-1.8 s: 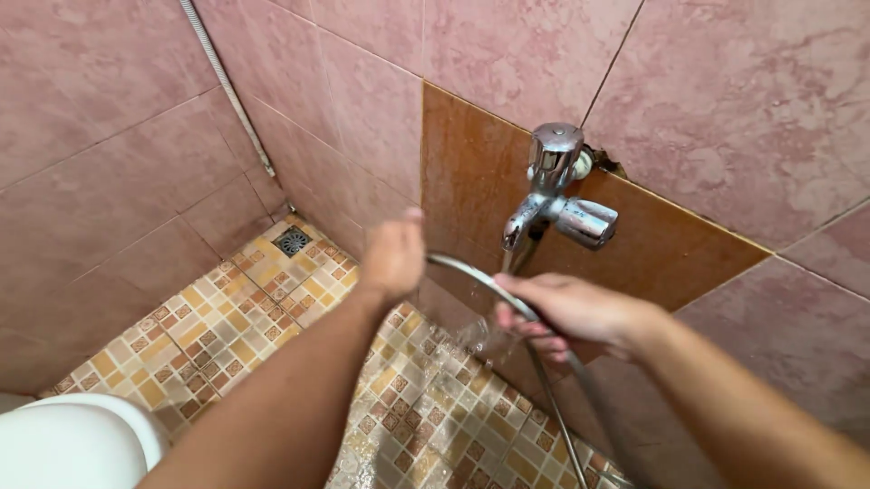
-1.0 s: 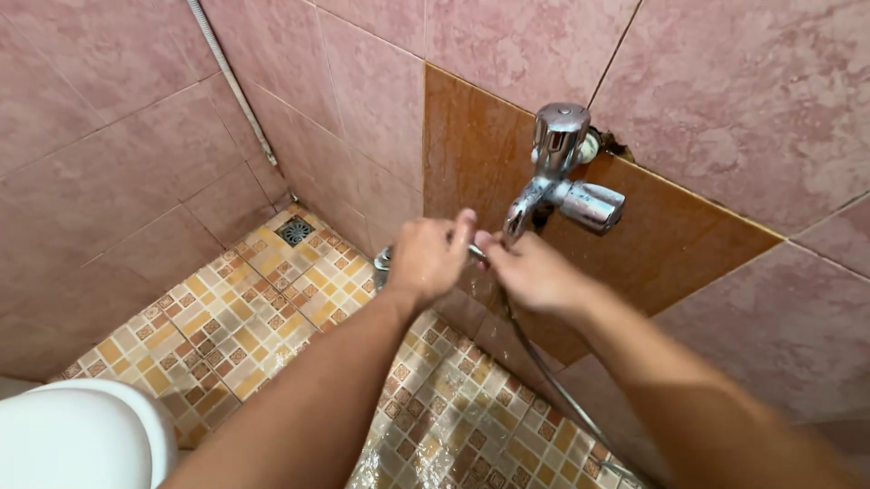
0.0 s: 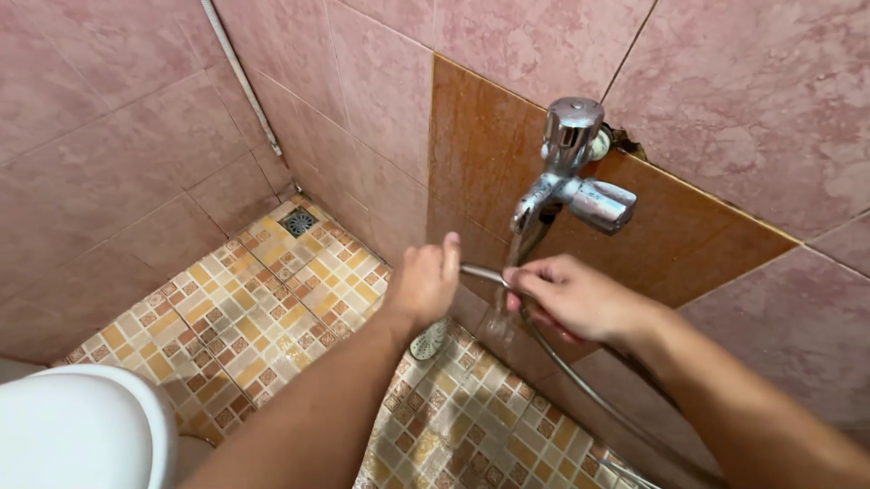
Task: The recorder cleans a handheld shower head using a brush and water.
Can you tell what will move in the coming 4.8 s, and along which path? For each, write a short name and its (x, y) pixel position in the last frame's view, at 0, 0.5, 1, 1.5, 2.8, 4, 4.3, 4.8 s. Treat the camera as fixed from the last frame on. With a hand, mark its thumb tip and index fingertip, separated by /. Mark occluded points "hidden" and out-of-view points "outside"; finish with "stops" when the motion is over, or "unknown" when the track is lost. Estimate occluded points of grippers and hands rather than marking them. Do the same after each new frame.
chrome handheld shower head with hose: (427, 340) (428, 391) (411, 326) (520, 317) (307, 300) outside outside outside
left hand: (454, 230)/(447, 273) (456, 281)/(444, 322) (561, 296)/(539, 300) (522, 347)/(490, 304) (190, 431)/(153, 335) outside outside outside
right hand: (506, 270)/(507, 306) (714, 306)/(737, 349) (539, 324)/(544, 323) (775, 375)/(801, 429) (350, 411)/(371, 396) outside outside outside

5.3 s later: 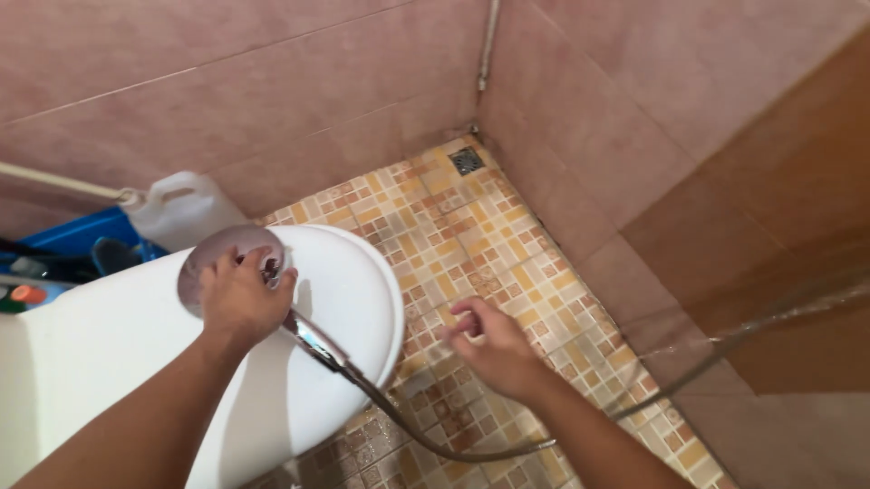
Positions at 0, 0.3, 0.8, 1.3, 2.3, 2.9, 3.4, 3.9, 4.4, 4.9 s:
chrome handheld shower head with hose: (238, 278) (249, 257) (249, 257) (249, 257) (249, 257) (249, 257) hidden hidden hidden hidden
blue scrub brush with white bristles: hidden hidden hidden hidden outside (814, 279) (825, 252) (797, 283) (803, 268) (824, 278)
left hand: (291, 275)/(266, 252) (467, 249)/(461, 233) outside unknown
right hand: (442, 334)/(449, 314) (668, 359)/(659, 335) unknown

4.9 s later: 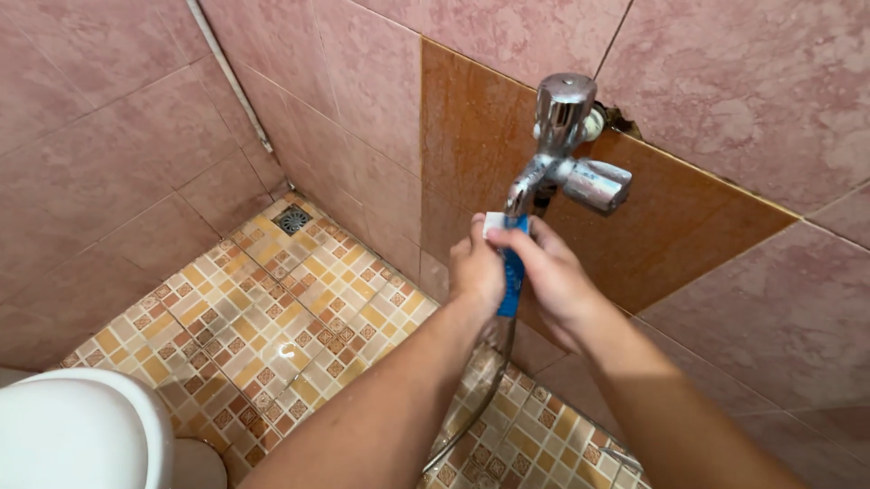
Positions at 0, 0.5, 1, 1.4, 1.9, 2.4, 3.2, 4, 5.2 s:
blue scrub brush with white bristles: (508, 264) (535, 260) (510, 285) (501, 238) (516, 259) (501, 259) (486, 246) (485, 259) (510, 271)
left hand: (479, 215)/(504, 241) (530, 211)/(520, 215) (481, 221)/(515, 231) (498, 216)/(498, 235) (497, 229)/(506, 239) (472, 205)/(505, 235) (459, 248)/(498, 253) (461, 242)/(492, 248) (485, 220)/(502, 261)
right hand: (494, 233)/(488, 220) (548, 213)/(522, 213) (525, 225)/(496, 234) (518, 234)/(491, 234) (527, 235)/(499, 248) (509, 228)/(482, 245) (473, 241)/(475, 258) (497, 217)/(504, 253) (506, 239)/(487, 254)

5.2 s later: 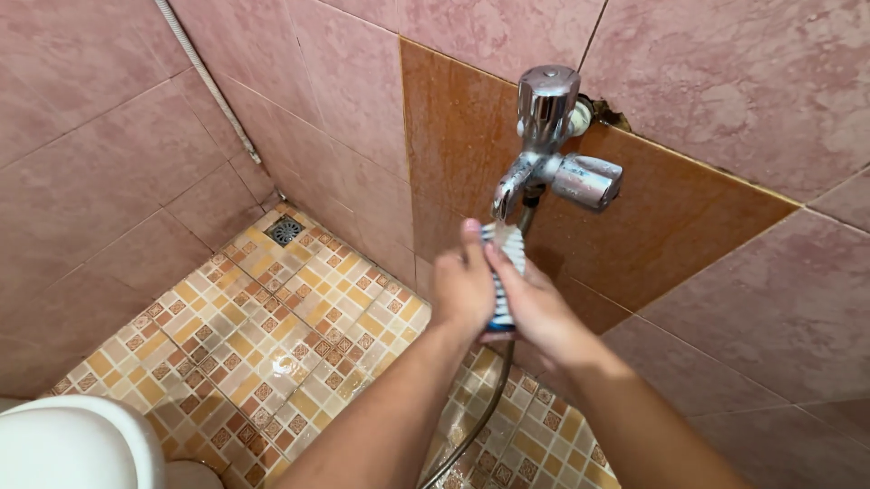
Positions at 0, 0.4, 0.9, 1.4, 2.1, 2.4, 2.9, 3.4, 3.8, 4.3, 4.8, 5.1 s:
blue scrub brush with white bristles: (503, 274) (490, 262) (506, 254) (487, 245) (465, 273) (492, 274) (618, 281) (663, 230) (579, 297) (612, 307) (567, 130) (560, 144)
left hand: (476, 224)/(495, 265) (471, 228)/(488, 244) (506, 248)/(474, 203) (474, 237)/(492, 228) (443, 213)/(507, 238) (450, 231)/(487, 228) (566, 142)/(523, 35) (549, 141)/(546, 105) (454, 148)/(477, 151) (445, 161)/(449, 178) (476, 103)/(508, 115) (498, 115)/(539, 124)
right hand: (498, 243)/(479, 258) (488, 249)/(492, 248) (516, 222)/(479, 229) (484, 225)/(472, 242) (459, 232)/(446, 273) (496, 235)/(466, 248) (649, 226)/(598, 246) (702, 159)/(635, 189) (599, 246)/(563, 260) (627, 259)/(582, 277) (593, 81)/(587, 112) (582, 115)/(590, 147)

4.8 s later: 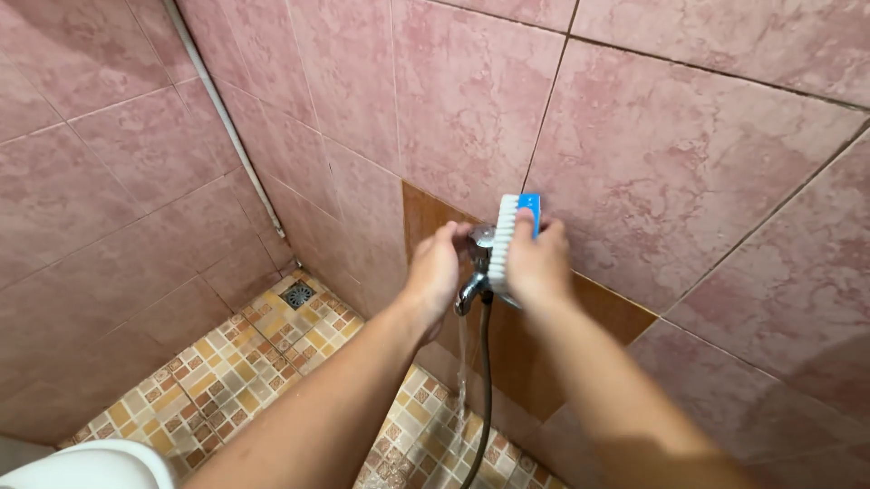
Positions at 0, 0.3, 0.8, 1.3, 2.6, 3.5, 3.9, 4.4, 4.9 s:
blue scrub brush with white bristles: (514, 244) (511, 252) (477, 274) (496, 388) (474, 360) (669, 265) outside outside outside
left hand: (450, 223)/(474, 228) (464, 233)/(496, 237) (370, 255)/(419, 263) (410, 283)/(450, 299) (468, 328)/(462, 329) (592, 23)/(582, 54) unknown
right hand: (528, 216)/(530, 231) (524, 235)/(535, 253) (478, 290)/(451, 248) (498, 355)/(494, 359) (485, 313)/(452, 325) (695, 277)/(703, 222) outside outside outside

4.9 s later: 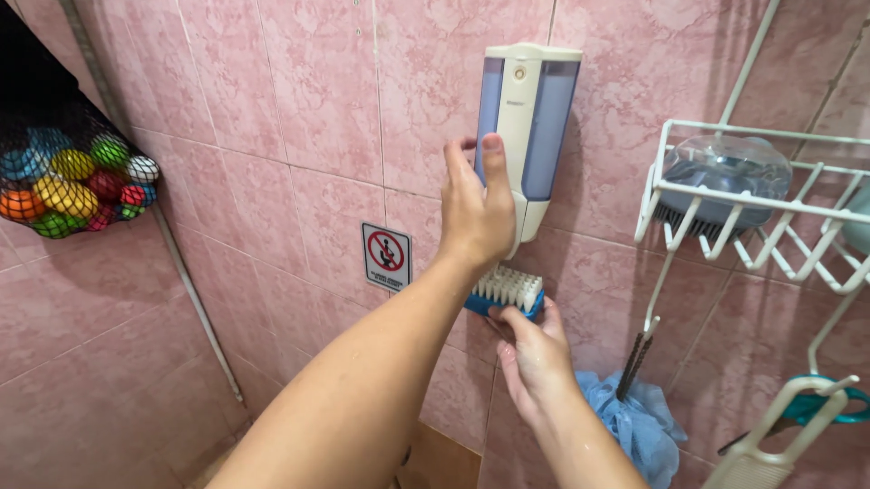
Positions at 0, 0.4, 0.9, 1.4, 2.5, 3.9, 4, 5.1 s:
blue scrub brush with white bristles: (504, 292) (497, 347) (423, 477) outside (353, 482) outside outside outside
chrome tap knob: (377, 435) (377, 435) (377, 435) (377, 435) (406, 417) (376, 433) stops
left hand: (492, 138)/(477, 141) (473, 222)/(477, 228) (398, 467)/(423, 459) (372, 488)/(393, 475) (335, 479)/(353, 468) outside outside/(362, 488) outside
right hand: (502, 310)/(517, 288) (518, 361)/(507, 333) outside/(451, 455) outside (404, 432)/(402, 407) outside outside/(352, 484) outside

